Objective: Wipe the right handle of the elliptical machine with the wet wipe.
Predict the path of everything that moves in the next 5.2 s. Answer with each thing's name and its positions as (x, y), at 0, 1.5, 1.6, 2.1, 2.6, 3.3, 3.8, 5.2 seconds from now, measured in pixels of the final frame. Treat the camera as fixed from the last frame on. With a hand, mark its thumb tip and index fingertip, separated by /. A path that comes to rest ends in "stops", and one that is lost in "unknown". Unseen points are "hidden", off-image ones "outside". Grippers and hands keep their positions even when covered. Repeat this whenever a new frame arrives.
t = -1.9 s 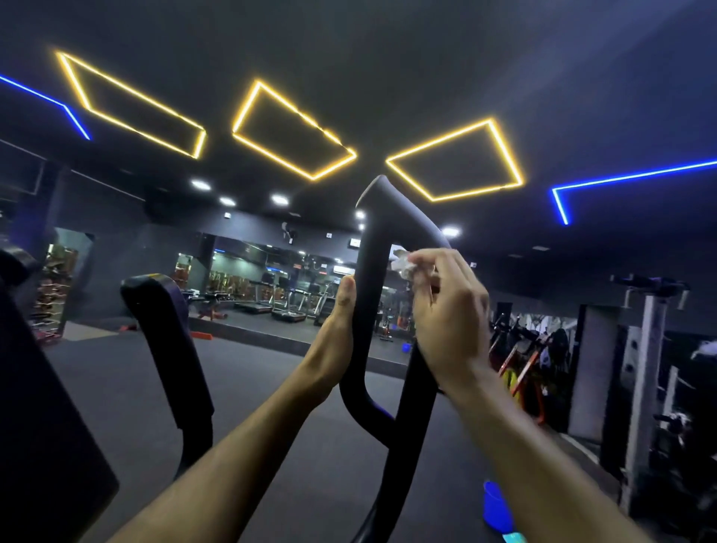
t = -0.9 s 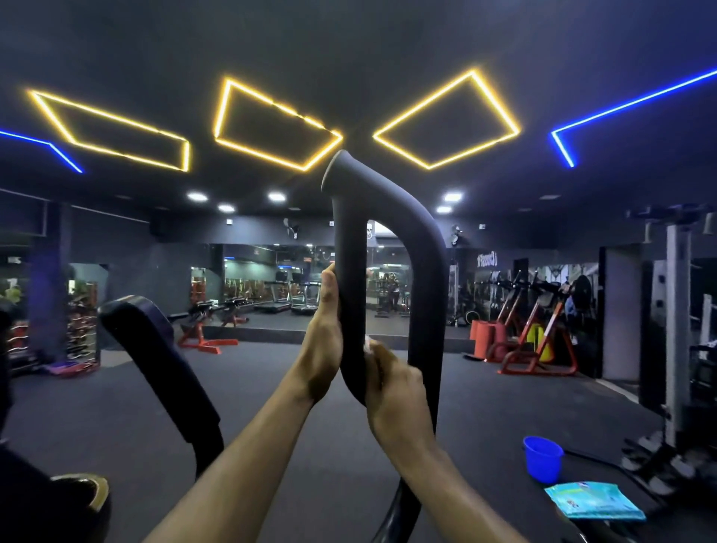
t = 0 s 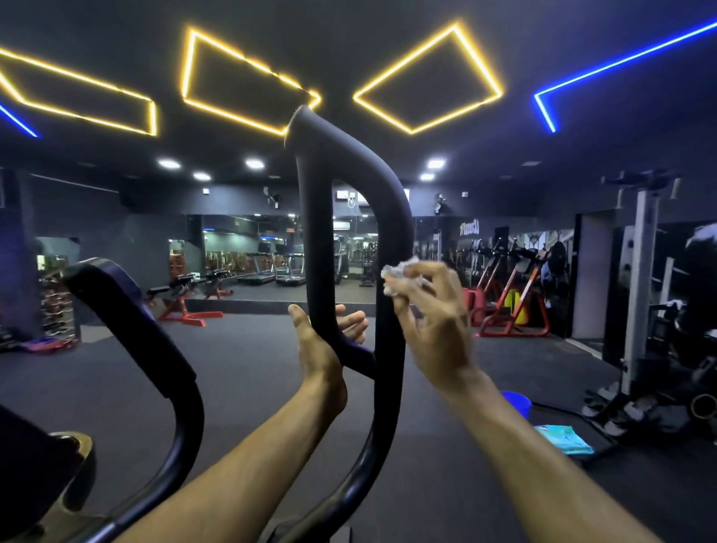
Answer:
crumpled white wet wipe: (400, 278) (406, 283) (401, 331) (382, 233) (347, 179) (372, 164) (361, 217) (368, 255)
left hand: (294, 307)/(348, 314) (295, 310)/(345, 315) (296, 311)/(345, 316) (299, 284)/(306, 278) (352, 251)/(300, 210) (357, 258)/(296, 209) (360, 258)/(298, 212) (341, 276)/(297, 215)
right hand: (401, 293)/(395, 281) (410, 291)/(404, 278) (407, 340)/(401, 328) (397, 237)/(390, 213) (357, 163)/(355, 166) (366, 201)/(363, 202) (375, 202)/(371, 198) (378, 249)/(382, 251)

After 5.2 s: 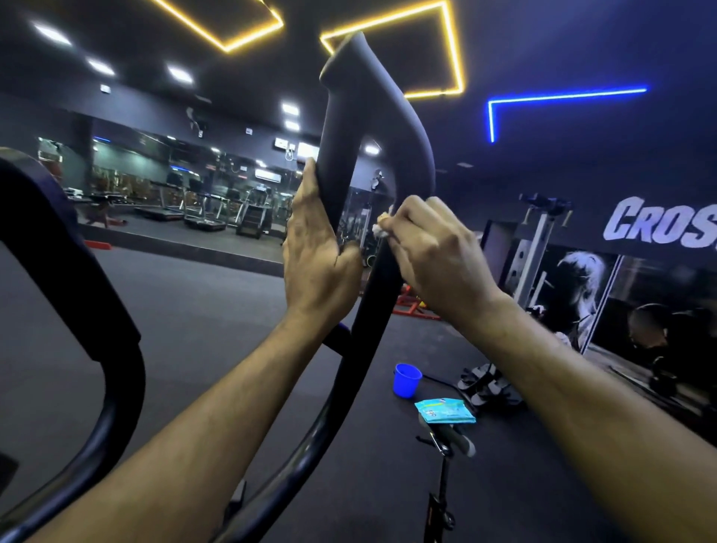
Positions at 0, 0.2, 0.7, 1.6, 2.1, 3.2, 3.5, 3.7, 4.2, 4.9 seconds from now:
crumpled white wet wipe: (380, 230) (394, 232) (375, 262) (388, 290) (386, 300) (352, 277) (350, 310) (349, 329) (377, 322) (338, 103)
left hand: (347, 247)/(307, 163) (336, 247)/(308, 169) (308, 236)/(293, 185) (307, 236)/(301, 192) (301, 236)/(304, 200) (290, 221)/(327, 220) (288, 221)/(329, 216) (287, 220)/(329, 216) (284, 224)/(324, 219) (280, 217)/(322, 215)
right hand: (395, 226)/(393, 228) (405, 229)/(401, 225) (386, 260)/(382, 256) (394, 286)/(393, 284) (387, 301)/(387, 300) (380, 296)/(364, 297) (365, 332)/(352, 336) (359, 347)/(351, 348) (376, 336)/(377, 334) (357, 107)/(353, 95)

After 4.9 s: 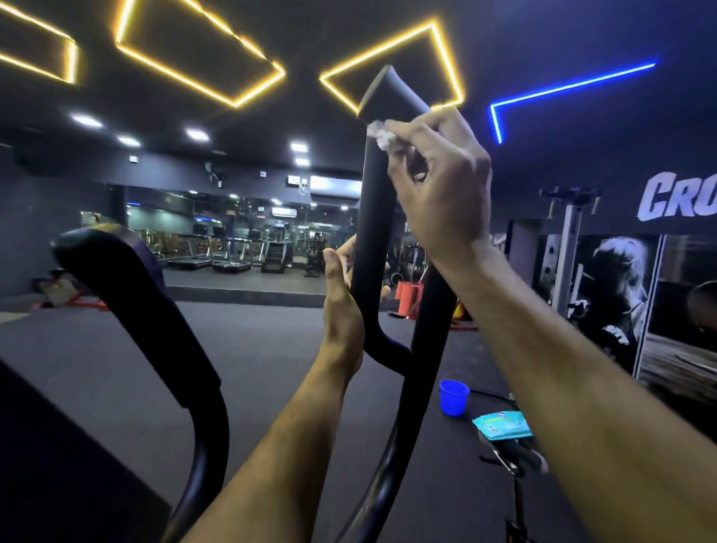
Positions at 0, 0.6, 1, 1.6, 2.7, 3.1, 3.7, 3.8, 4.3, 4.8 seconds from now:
crumpled white wet wipe: (381, 135) (380, 155) (365, 233) (344, 213) (347, 199) (350, 203) (343, 269) (341, 282) (346, 286) (390, 229)
left hand: (331, 249)/(366, 242) (333, 248)/(367, 244) (333, 254)/(380, 250) (329, 248)/(374, 247) (327, 254)/(380, 257) (329, 260)/(390, 276) (333, 262)/(380, 294) (332, 262)/(379, 292) (337, 255)/(385, 290) (349, 250)/(401, 296)
right hand: (399, 137)/(394, 126) (396, 144)/(389, 141) (380, 235)/(361, 222) (367, 198)/(365, 205) (379, 194)/(373, 200) (373, 195)/(372, 204) (371, 260)/(365, 270) (374, 270)/(366, 279) (366, 268)/(356, 264) (401, 230)/(395, 219)

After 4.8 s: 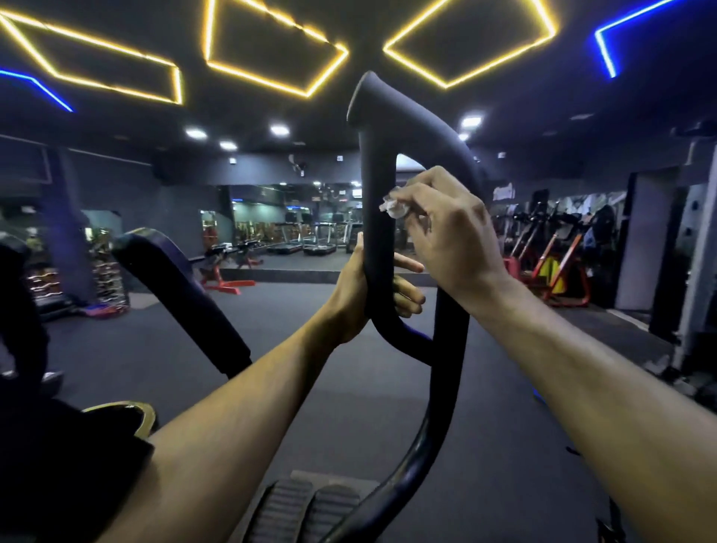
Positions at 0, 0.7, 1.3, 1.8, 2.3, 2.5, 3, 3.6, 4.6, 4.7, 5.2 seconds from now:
crumpled white wet wipe: (394, 206) (393, 329) (405, 347) (399, 340) (355, 318) (358, 318) (366, 318) (378, 331) (429, 369) (446, 390) (450, 387)
left hand: (366, 230)/(421, 274) (365, 320)/(407, 317) (396, 369)/(385, 313) (397, 388)/(381, 321) (395, 386)/(377, 321) (394, 386)/(384, 326) (398, 389)/(389, 328) (405, 397)/(409, 341) (417, 414)/(408, 354) (419, 420)/(417, 362) (445, 418)/(435, 364)
right hand: (406, 205)/(399, 195) (403, 325)/(394, 324) (412, 334)/(401, 339) (410, 335)/(399, 336) (361, 304)/(371, 302) (385, 333)/(379, 327) (383, 333)/(378, 327) (395, 330)/(389, 325) (456, 380)/(436, 365) (468, 389)/(451, 380) (459, 385)/(455, 383)

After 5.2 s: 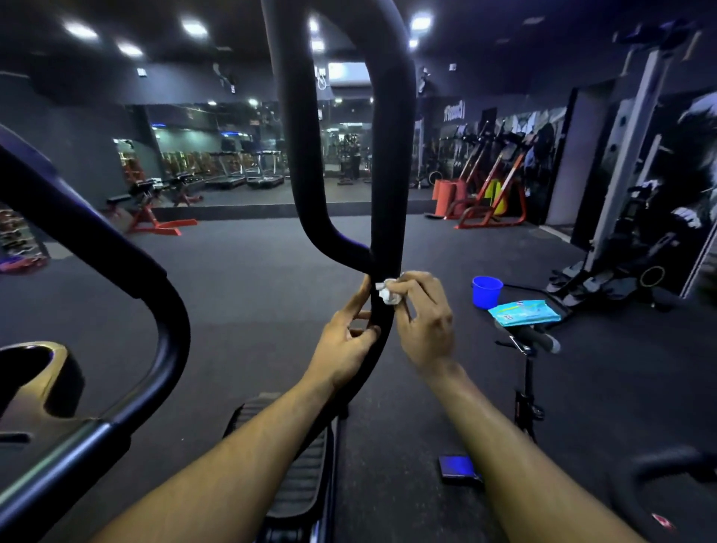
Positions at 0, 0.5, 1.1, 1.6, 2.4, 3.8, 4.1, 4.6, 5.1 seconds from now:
crumpled white wet wipe: (389, 292) (399, 274) (400, 293) (386, 282) (369, 288) (420, 234) (416, 240) (410, 249) (404, 256)
left hand: (384, 320)/(374, 272) (384, 330)/(375, 274) (375, 328)/(371, 280) (377, 361)/(375, 317) (378, 362)/(369, 323) (377, 362)/(374, 321) (379, 362)/(374, 320) (379, 361)/(367, 308) (376, 365)/(371, 330)
right hand: (397, 289)/(393, 288) (400, 282)/(401, 276) (399, 299)/(402, 294) (395, 276)/(388, 263) (385, 301)/(388, 304) (415, 231)/(401, 230) (380, 251)/(359, 274) (378, 272)/(365, 297) (405, 268)/(394, 258)

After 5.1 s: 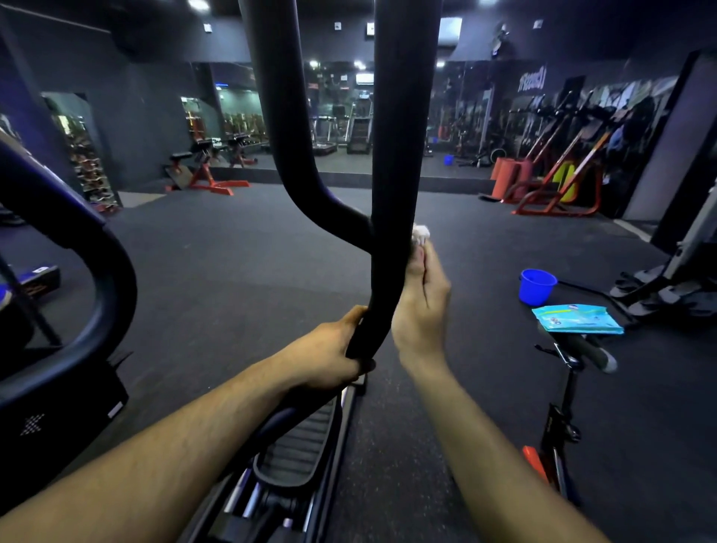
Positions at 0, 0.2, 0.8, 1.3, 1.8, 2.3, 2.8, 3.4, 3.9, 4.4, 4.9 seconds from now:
crumpled white wet wipe: (420, 235) (413, 278) (405, 306) (388, 310) (362, 335) (348, 338) (356, 302) (353, 320) (327, 360) (408, 300) (363, 319)
left hand: (370, 363)/(372, 320) (373, 370)/(367, 335) (361, 366)/(362, 331) (312, 365)/(339, 352) (310, 366)/(336, 354) (308, 377)/(298, 378) (305, 422)/(289, 396) (292, 418)/(286, 395) (295, 415)/(291, 393) (301, 422)/(290, 394) (314, 436)/(294, 398)
right hand: (418, 251)/(408, 236) (413, 291)/(405, 270) (402, 317)/(403, 309) (399, 321)/(398, 308) (373, 339)/(370, 326) (360, 344)/(353, 337) (371, 317)/(369, 306) (360, 321)/(364, 314) (325, 364)/(319, 373) (412, 301)/(393, 301) (401, 264)/(360, 289)

